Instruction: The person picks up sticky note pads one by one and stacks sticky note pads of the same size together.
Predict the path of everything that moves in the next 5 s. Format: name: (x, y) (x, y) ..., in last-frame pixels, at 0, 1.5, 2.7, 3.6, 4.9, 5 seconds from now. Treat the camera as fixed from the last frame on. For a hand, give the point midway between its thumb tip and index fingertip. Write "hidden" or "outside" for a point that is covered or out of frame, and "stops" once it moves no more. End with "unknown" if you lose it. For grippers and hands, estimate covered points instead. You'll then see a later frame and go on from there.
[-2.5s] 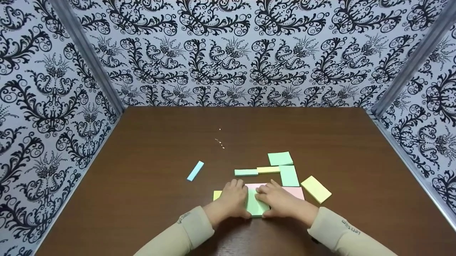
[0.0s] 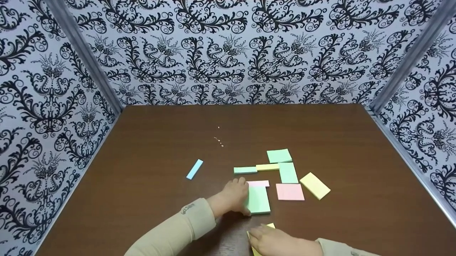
large square yellow sticky note pad: hidden (264, 240) (255, 199) stops

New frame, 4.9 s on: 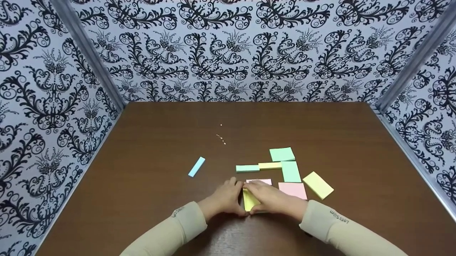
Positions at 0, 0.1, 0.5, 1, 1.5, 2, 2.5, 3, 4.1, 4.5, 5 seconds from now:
right hand: (248, 201) (251, 200) (264, 198) (264, 198) (267, 186) (290, 189) (282, 195) (295, 165) (296, 167) (298, 169) (293, 171)

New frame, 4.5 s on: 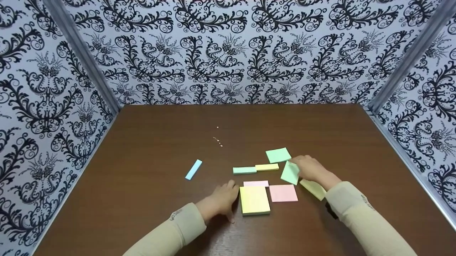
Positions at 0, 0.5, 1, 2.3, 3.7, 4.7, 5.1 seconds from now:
rectangular green sticky note pad: (291, 173) (291, 173) (294, 172) (284, 191) stops
right hand: (295, 170) (290, 172) (292, 173) (277, 193) stops

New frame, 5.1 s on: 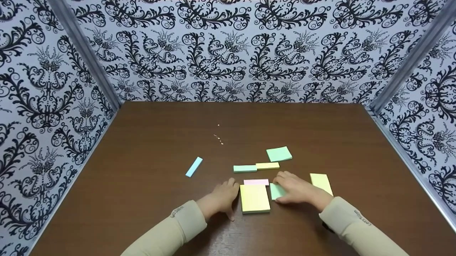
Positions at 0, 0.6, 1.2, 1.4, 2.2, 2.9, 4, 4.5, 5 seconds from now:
rectangular green sticky note pad: (279, 154) (279, 154) (279, 154) (279, 154) (279, 155) (279, 155) (285, 186) (283, 190) (284, 191)
right hand: (275, 194) (275, 194) (275, 194) (276, 189) (275, 156) (271, 159) (276, 188) (275, 193) (275, 192)

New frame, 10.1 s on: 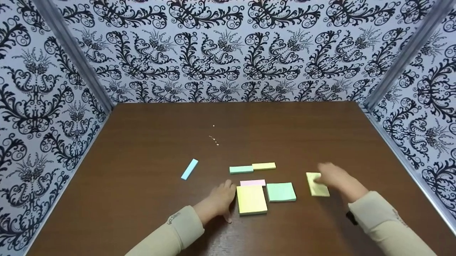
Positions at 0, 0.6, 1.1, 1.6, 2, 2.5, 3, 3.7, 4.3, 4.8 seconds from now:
rectangular yellow sticky note pad: (318, 184) (313, 184) (312, 182) (292, 185) (282, 190) stops

